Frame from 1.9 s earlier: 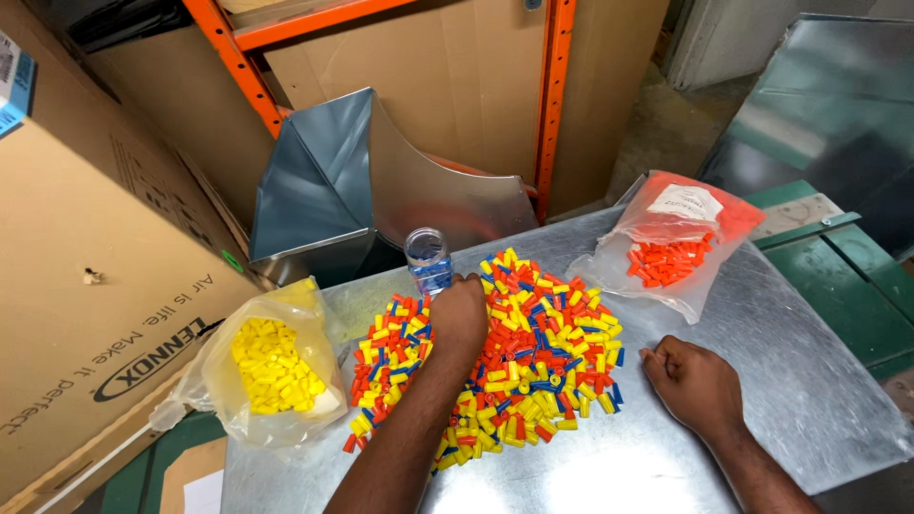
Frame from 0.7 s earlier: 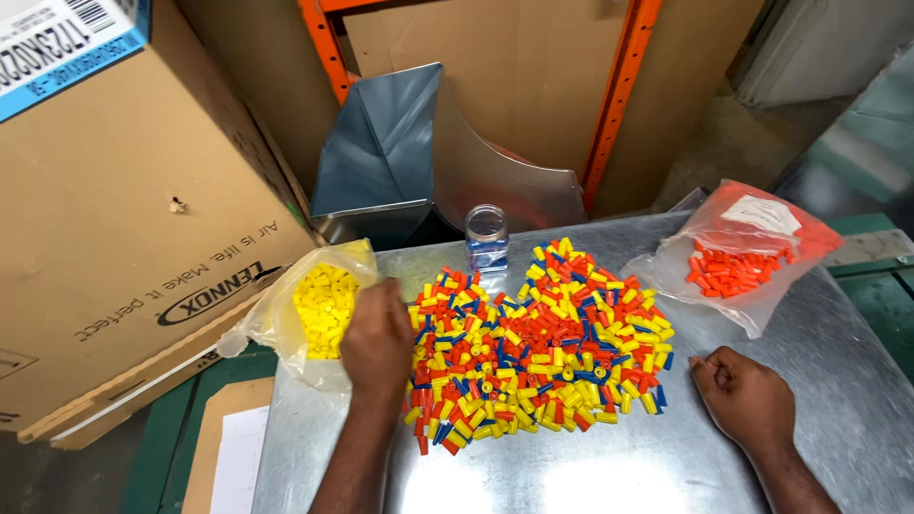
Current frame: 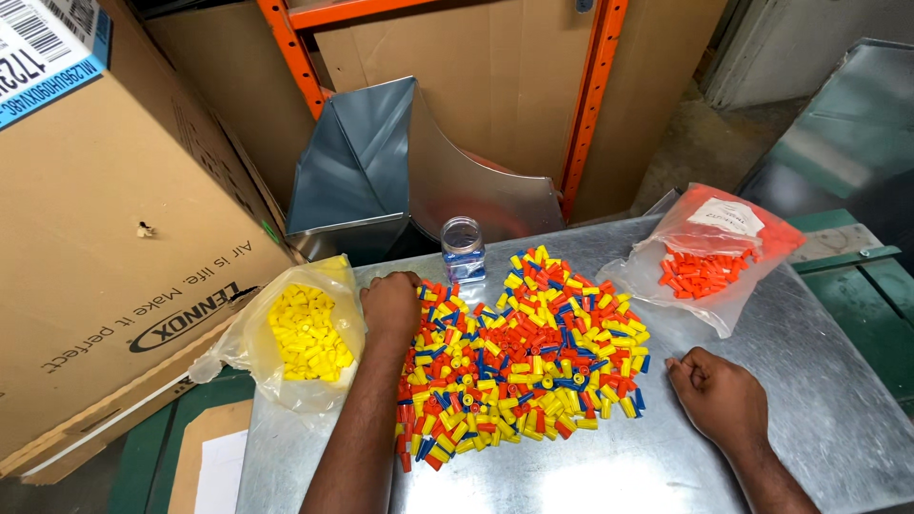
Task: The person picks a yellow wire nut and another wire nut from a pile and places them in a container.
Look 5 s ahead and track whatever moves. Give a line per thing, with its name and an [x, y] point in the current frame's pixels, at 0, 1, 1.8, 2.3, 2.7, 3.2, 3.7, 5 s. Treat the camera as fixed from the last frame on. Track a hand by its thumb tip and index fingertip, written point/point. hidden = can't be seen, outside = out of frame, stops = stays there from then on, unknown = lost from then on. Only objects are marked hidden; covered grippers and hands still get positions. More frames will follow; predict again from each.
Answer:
red wire nut: hidden [438, 270] [438, 270] [439, 272] [502, 245] hidden hidden hidden
left hand: [421, 301]/[416, 281] [374, 352]/[366, 338] [429, 290]/[425, 272] [440, 279]/[436, 264] [501, 250]/[504, 240] [688, 292]/[688, 278] [518, 284]/[520, 266] [462, 335]/[464, 331]

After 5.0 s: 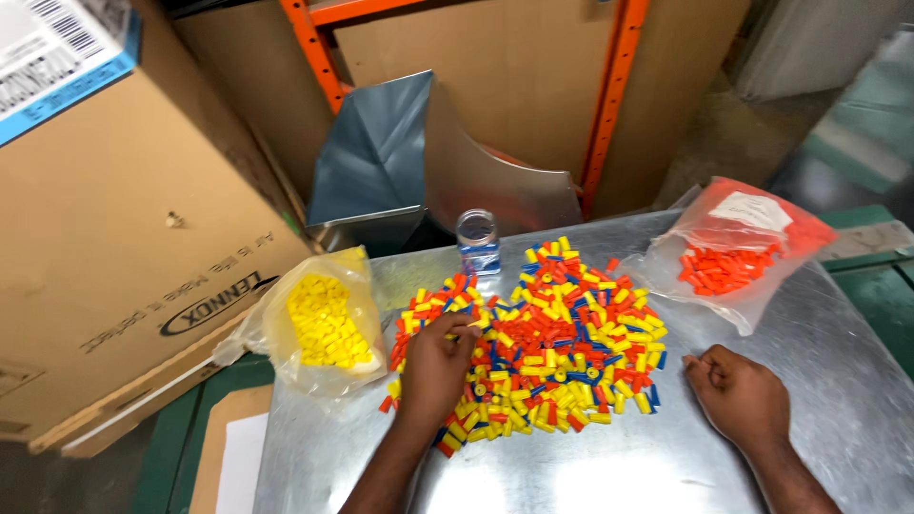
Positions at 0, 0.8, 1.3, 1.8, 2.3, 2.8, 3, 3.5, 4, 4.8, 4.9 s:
yellow wire nut: hidden hidden hidden hidden hidden [520, 252] [525, 250] [538, 244] [551, 239] hidden hidden
left hand: [473, 325]/[475, 322] [388, 315]/[379, 299] [584, 253]/[583, 233] [566, 278]/[565, 277] [535, 293]/[534, 273] [458, 291]/[459, 278] [523, 288]/[534, 262] [527, 281]/[533, 258] [546, 249]/[553, 236] [336, 324]/[324, 302] [337, 315]/[322, 293]

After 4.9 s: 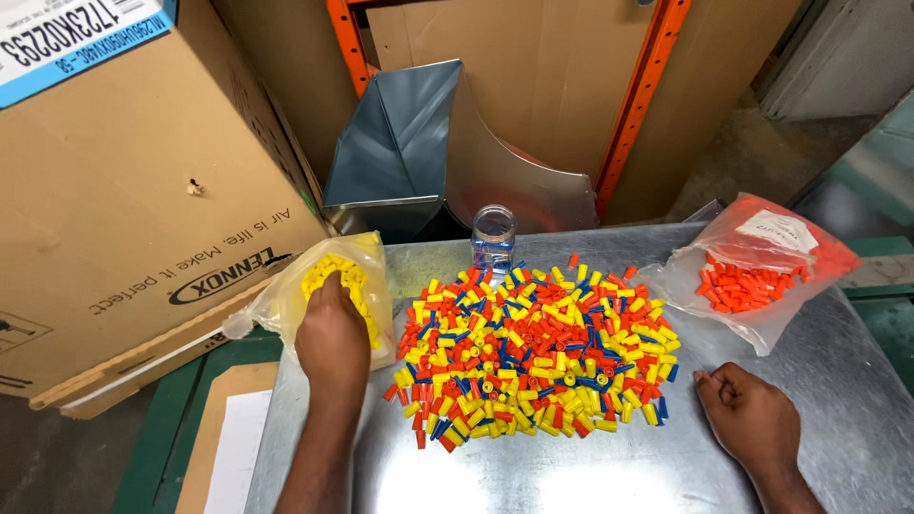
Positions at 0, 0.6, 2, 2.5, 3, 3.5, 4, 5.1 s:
left hand: [353, 298]/[339, 274] [513, 252]/[479, 203] [507, 191]/[511, 184] [524, 269]/[530, 261] [510, 303]/[529, 275] [489, 232]/[492, 223] [491, 211]/[488, 201] [511, 305]/[534, 278]

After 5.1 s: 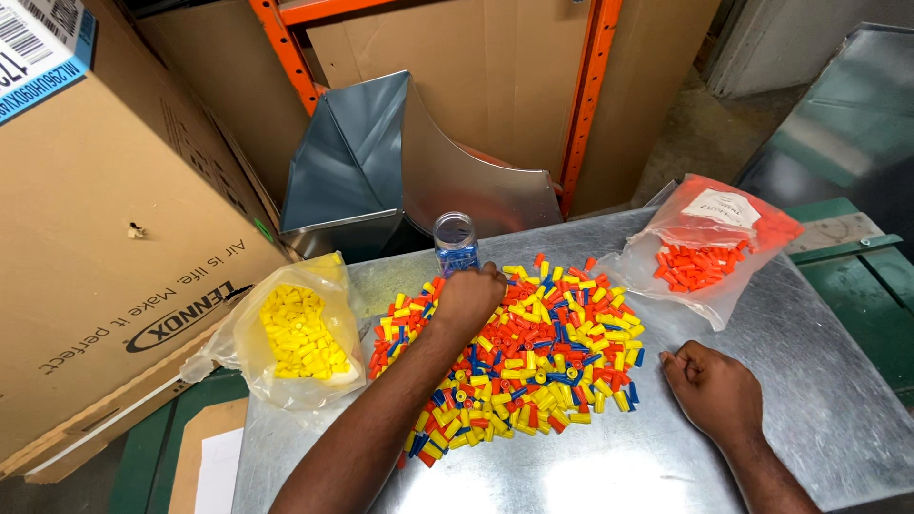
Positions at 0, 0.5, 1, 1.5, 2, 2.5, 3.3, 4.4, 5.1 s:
left hand: [478, 307]/[498, 278] [461, 294]/[453, 277] [296, 358]/[305, 339] [409, 320]/[404, 290] [413, 313]/[402, 292] [377, 298]/[378, 296] [338, 375]/[336, 364] [355, 443]/[340, 417] [354, 446]/[337, 417]
right hand: [667, 358]/[683, 380] [668, 358]/[684, 379] [667, 357]/[684, 379] [666, 358]/[681, 377] [666, 358]/[681, 380] [665, 359]/[681, 381] [666, 358]/[683, 379] [488, 268]/[492, 270] [351, 331]/[348, 322]

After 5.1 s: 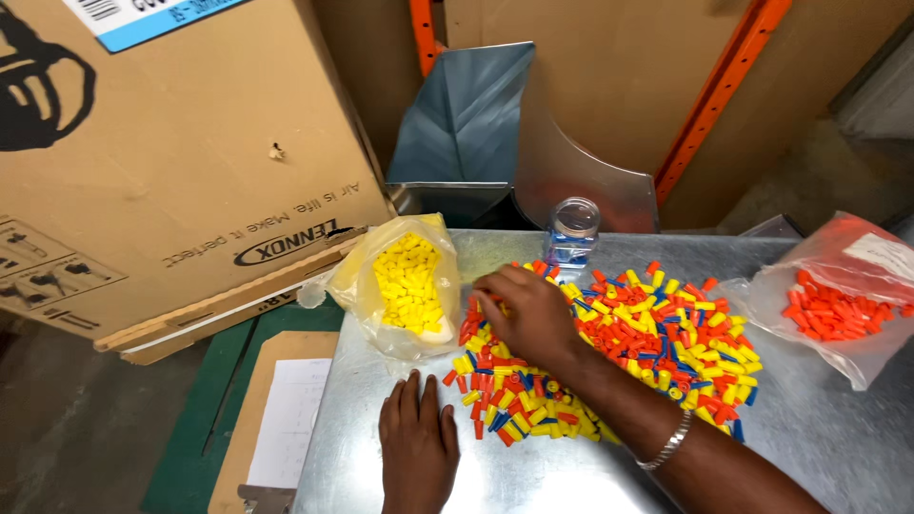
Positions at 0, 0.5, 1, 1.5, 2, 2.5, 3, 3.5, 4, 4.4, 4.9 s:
yellow wire nut: hidden [572, 288] [564, 277] [442, 322] hidden hidden hidden hidden hidden hidden hidden
red wire nut: hidden hidden hidden hidden hidden hidden hidden [654, 268] [654, 268] [646, 268] [728, 306]
right hand: [475, 299]/[471, 288] [586, 294]/[577, 279] [573, 281]/[568, 276] [445, 325]/[444, 315] [524, 292]/[522, 284] [592, 277]/[595, 272] [620, 259]/[605, 258] [872, 316]/[865, 302] [678, 272]/[670, 263] [645, 272]/[643, 265] [750, 302]/[755, 298]

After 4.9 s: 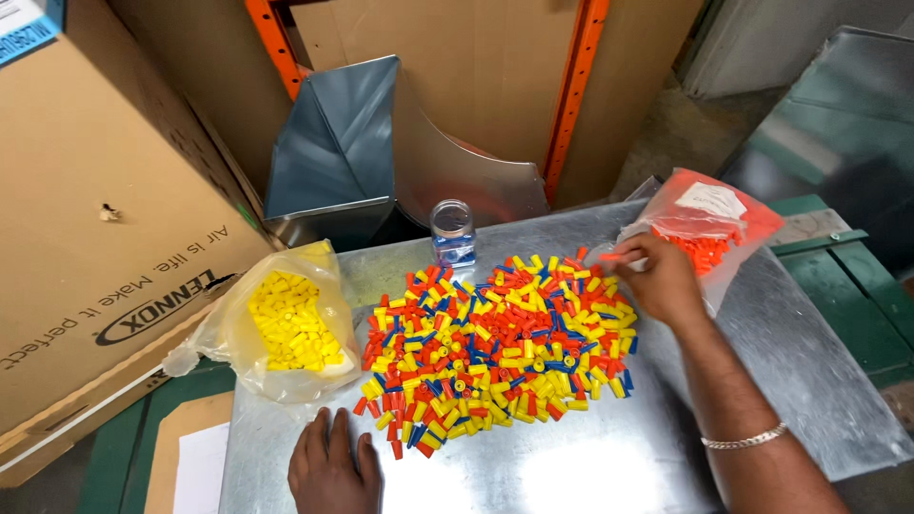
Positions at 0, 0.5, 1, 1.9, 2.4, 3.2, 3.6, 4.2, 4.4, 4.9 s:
yellow wire nut: hidden hidden [518, 260] [328, 338] hidden hidden hidden hidden hidden hidden
red wire nut: hidden hidden hidden [494, 263] [494, 263] [512, 239] hidden hidden hidden hidden
right hand: [614, 262]/[617, 257] [695, 250]/[686, 238] [526, 253]/[518, 246] [326, 335]/[326, 334] [430, 301]/[426, 305] [512, 248]/[508, 246] [659, 248]/[659, 244] [519, 252]/[509, 248] [507, 262]/[501, 262] [502, 255]/[503, 259]

